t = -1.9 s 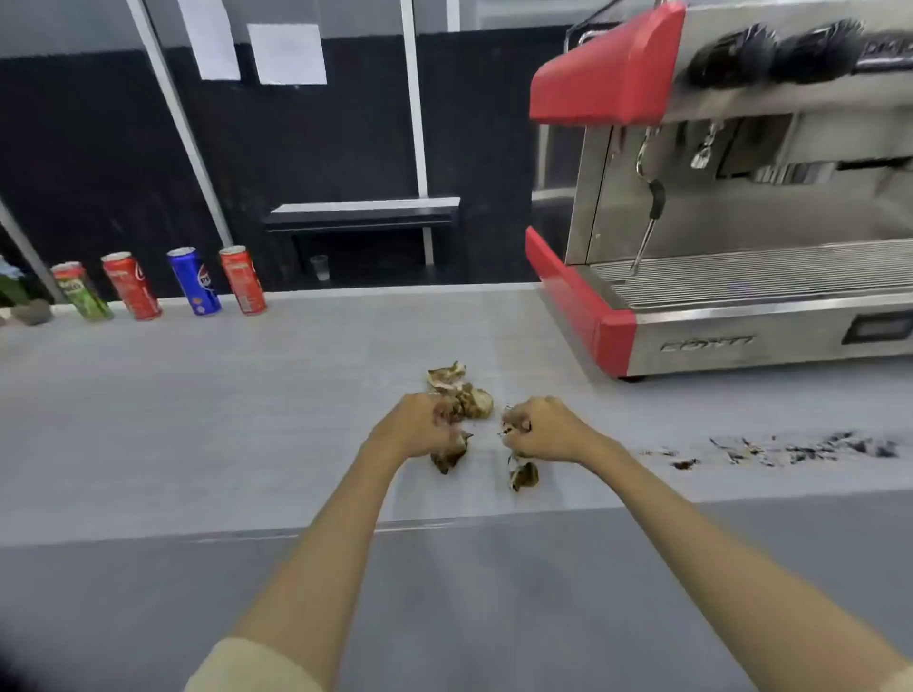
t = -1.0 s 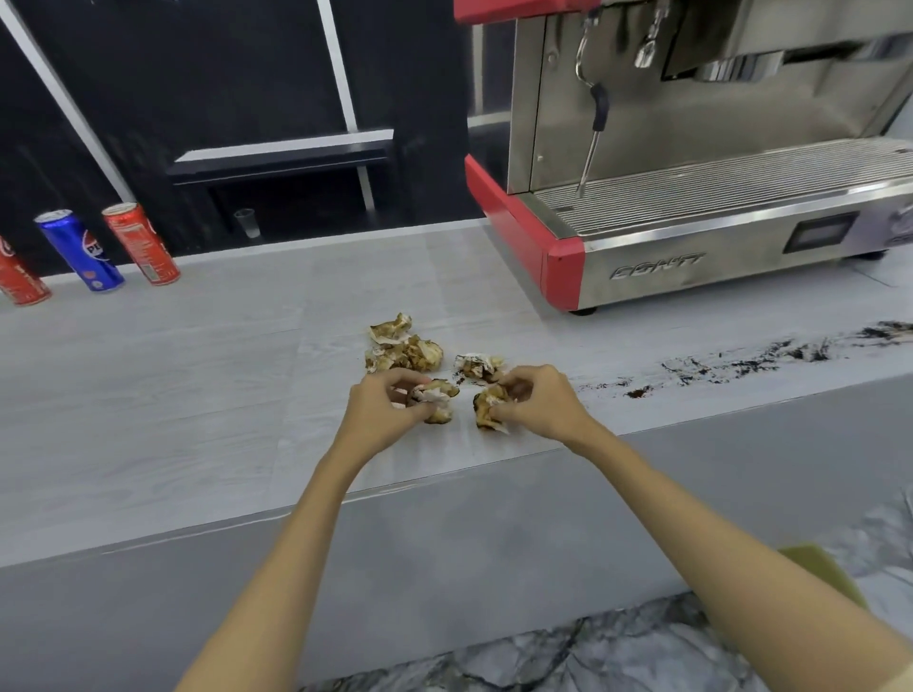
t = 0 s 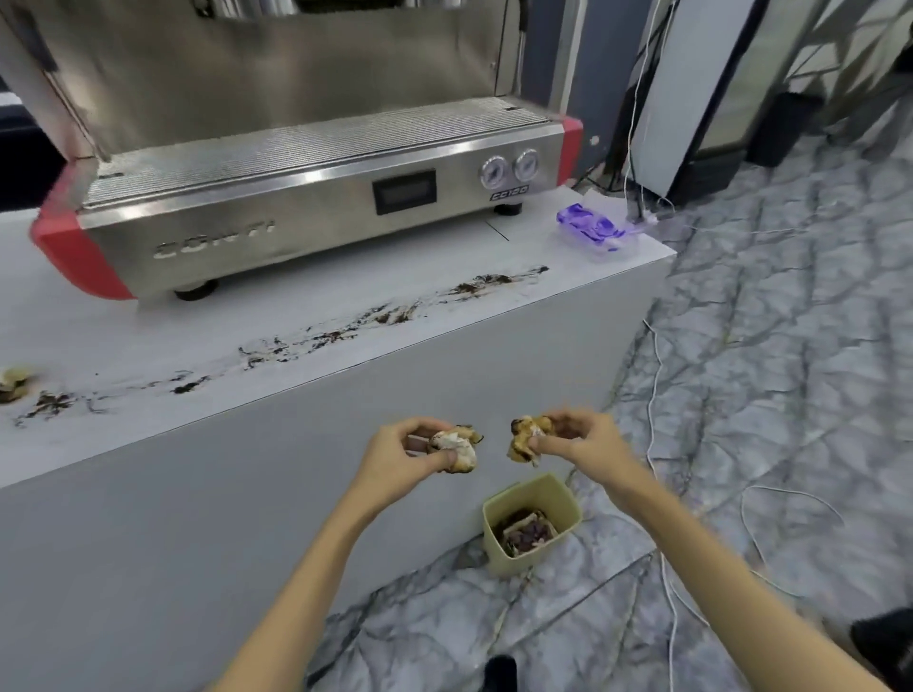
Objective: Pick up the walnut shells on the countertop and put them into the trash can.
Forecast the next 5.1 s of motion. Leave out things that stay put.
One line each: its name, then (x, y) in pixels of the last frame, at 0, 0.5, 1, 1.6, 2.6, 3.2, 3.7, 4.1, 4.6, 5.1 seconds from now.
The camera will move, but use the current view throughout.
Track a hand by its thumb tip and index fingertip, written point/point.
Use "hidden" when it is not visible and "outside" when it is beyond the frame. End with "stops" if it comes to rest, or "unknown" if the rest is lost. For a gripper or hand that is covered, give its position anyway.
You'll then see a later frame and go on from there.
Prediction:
crumpled brown-stained shell scrap: (456, 448) (533, 434) (514, 505) hidden hidden hidden hidden hidden hidden hidden
crumpled brown-stained shell scrap: (529, 437) (567, 422) (545, 489) hidden hidden hidden hidden hidden hidden hidden
crumpled brown-stained shell scrap: outside outside outside outside outside outside outside outside (9, 403) (396, 423)
crumpled brown-stained shell scrap: (11, 384) (11, 384) (11, 384) (11, 384) (11, 384) (11, 384) (3, 391) outside (125, 406) (479, 429)
left hand: (456, 457)/(457, 434) (534, 443)/(530, 426) (516, 508)/(509, 502) (517, 495)/(506, 495) (102, 459)/(98, 458) outside outside outside (34, 418)/(22, 387) (408, 442)/(402, 412)
right hand: (528, 444)/(531, 427) (563, 429)/(568, 418) (544, 492)/(549, 491) (553, 485)/(557, 481) (196, 432)/(210, 412) outside outside outside (110, 390)/(99, 378) (471, 412)/(472, 405)

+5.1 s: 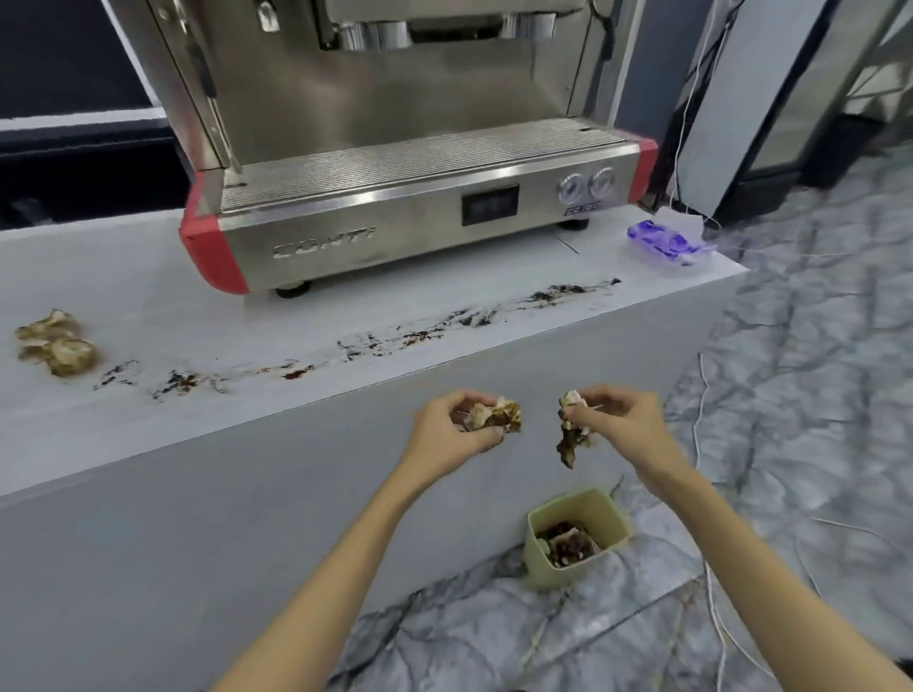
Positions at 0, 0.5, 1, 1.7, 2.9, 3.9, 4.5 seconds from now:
crumpled brown-stained shell scrap: (492, 417) (604, 393) (604, 426) (558, 530) hidden hidden hidden
crumpled brown-stained shell scrap: (572, 427) (658, 406) (651, 419) (589, 522) hidden hidden hidden
crumpled brown-stained shell scrap: (47, 328) (47, 328) (47, 328) (47, 328) (47, 328) (50, 331) (67, 338)
left hand: (502, 435)/(498, 406) (612, 407)/(608, 388) (612, 437)/(605, 419) (563, 533)/(555, 523) (277, 438)/(279, 433) (15, 351)/(37, 301) (34, 342)/(56, 320)
right hand: (564, 411)/(568, 403) (647, 397)/(652, 391) (641, 412)/(640, 409) (581, 512)/(582, 513) (396, 401)/(396, 403) (34, 355)/(72, 324) (61, 358)/(72, 347)

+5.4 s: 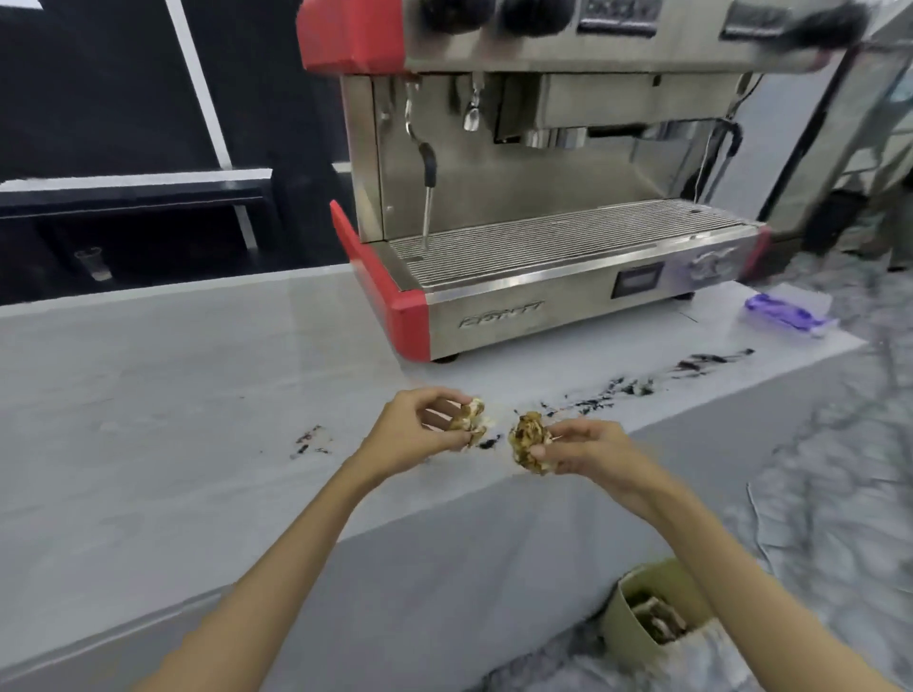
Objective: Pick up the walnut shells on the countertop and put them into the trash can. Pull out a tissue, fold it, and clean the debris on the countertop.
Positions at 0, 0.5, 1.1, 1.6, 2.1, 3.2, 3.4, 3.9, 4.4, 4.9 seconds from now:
crumpled brown-stained shell scrap: (468, 421) (731, 459) (845, 420) (809, 489) (686, 581) hidden hidden hidden hidden hidden
crumpled brown-stained shell scrap: (531, 441) (781, 463) (875, 407) (815, 483) (692, 577) hidden hidden hidden hidden hidden
white paper tissue: (802, 298) (802, 298) (802, 298) (802, 298) (802, 298) (802, 298) (802, 298) (806, 298) (827, 278) (861, 250)
left hand: (466, 440)/(473, 405) (709, 477)/(699, 447) (798, 445)/(794, 422) (768, 520)/(756, 500) (676, 595)/(659, 584) (828, 318)/(810, 314) (802, 308)/(779, 301) (782, 315)/(765, 291) (778, 319)/(758, 296) (784, 311)/(767, 287)
right hand: (533, 456)/(538, 439) (753, 480)/(746, 464) (836, 432)/(825, 414) (788, 509)/(773, 495) (679, 587)/(678, 580) (857, 296)/(871, 303) (811, 271)/(843, 288) (794, 286)/(818, 284) (826, 251)/(840, 253) (868, 216)/(880, 218)

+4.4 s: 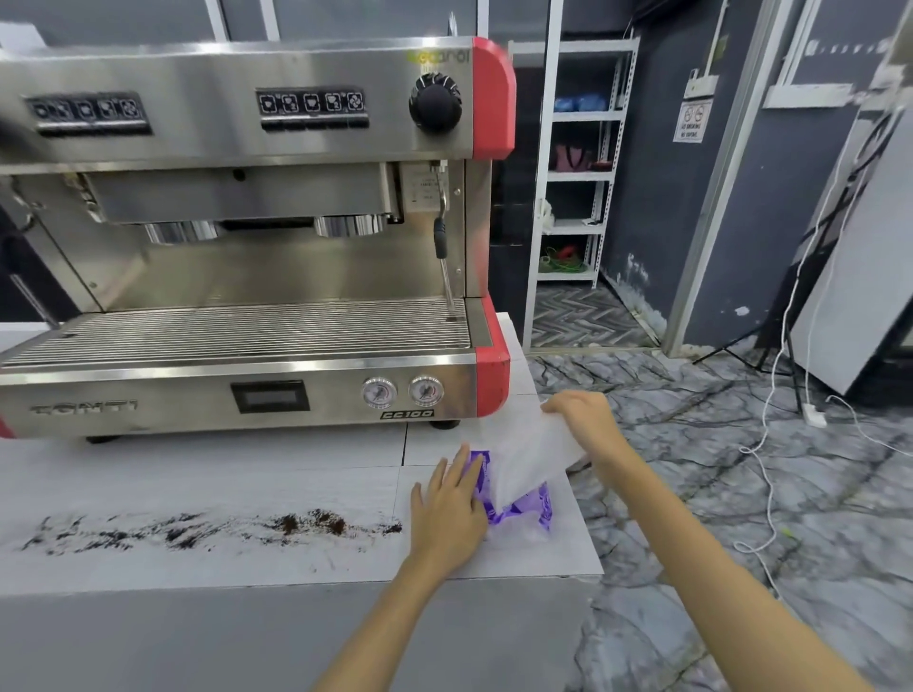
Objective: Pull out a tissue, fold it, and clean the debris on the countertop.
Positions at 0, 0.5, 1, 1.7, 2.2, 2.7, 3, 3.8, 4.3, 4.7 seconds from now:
white paper tissue: (531, 449) (576, 419) (455, 408) outside outside outside outside outside outside outside
left hand: (472, 492)/(477, 450) (471, 482)/(476, 440) (424, 415)/(387, 334) outside outside outside outside outside outside outside
right hand: (544, 407)/(548, 415) (594, 367)/(603, 374) (462, 339)/(447, 345) (10, 365)/(36, 370) outside outside outside outside (3, 393)/outside outside/(1, 392)

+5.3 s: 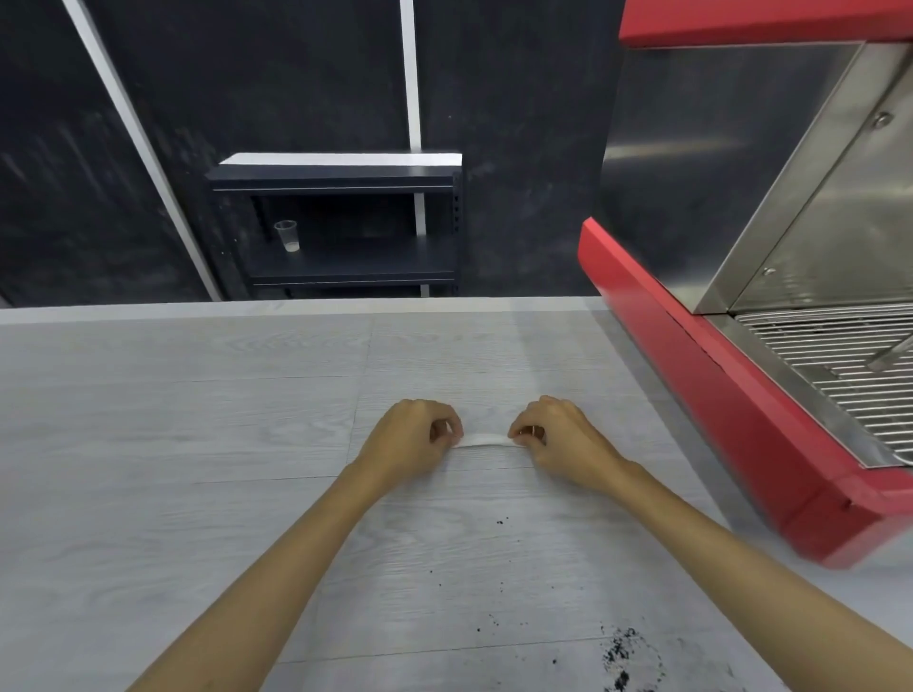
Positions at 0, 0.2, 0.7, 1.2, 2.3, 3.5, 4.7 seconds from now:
white paper tissue: (485, 441) (485, 440) (488, 439) (476, 452) (468, 543) outside (556, 575)
left hand: (452, 432)/(461, 433) (460, 432)/(466, 429) (465, 429)/(477, 426) (447, 451)/(462, 447) (427, 538)/(449, 530) outside (520, 576)/(537, 571)
right hand: (521, 429)/(509, 433) (520, 436)/(511, 440) (517, 432)/(498, 435) (505, 446)/(490, 447) (505, 529)/(487, 529) (541, 667)/(514, 684) (592, 558)/(570, 561)

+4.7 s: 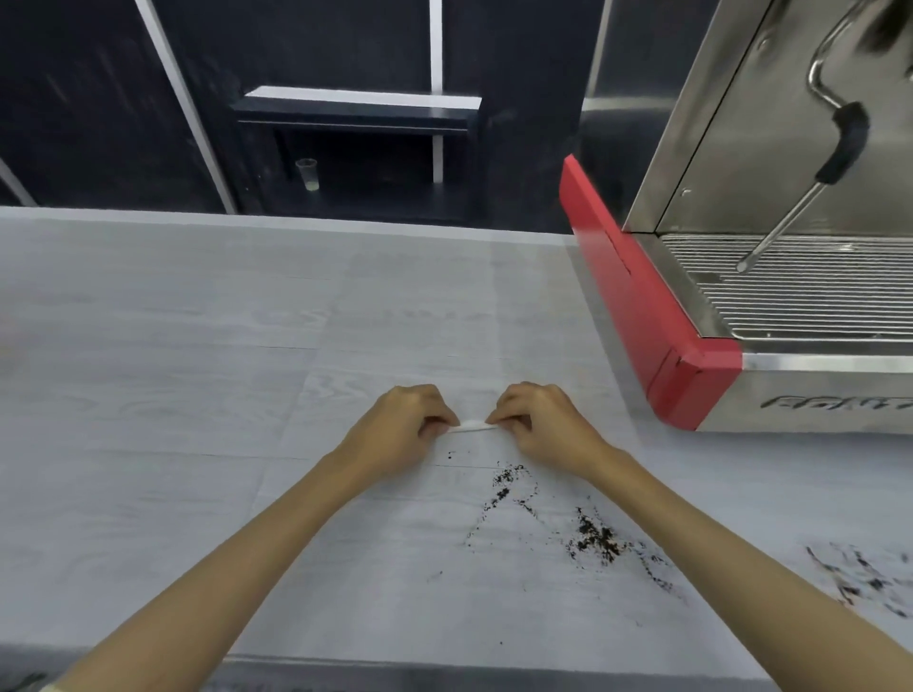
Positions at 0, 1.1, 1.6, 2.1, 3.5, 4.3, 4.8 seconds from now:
white paper tissue: (472, 427) (512, 524) (423, 489) (460, 546) (510, 543) (610, 545) (508, 489)
left hand: (442, 422)/(457, 421) (475, 516)/(494, 515) (385, 501)/(403, 489) (422, 552)/(439, 542) (495, 572)/(500, 561) (592, 570)/(601, 561) (479, 512)/(491, 502)
right hand: (503, 418)/(487, 420) (554, 502)/(525, 506) (466, 462)/(440, 473) (497, 517)/(473, 526) (524, 505)/(514, 511) (636, 499)/(614, 517) (546, 455)/(520, 467)

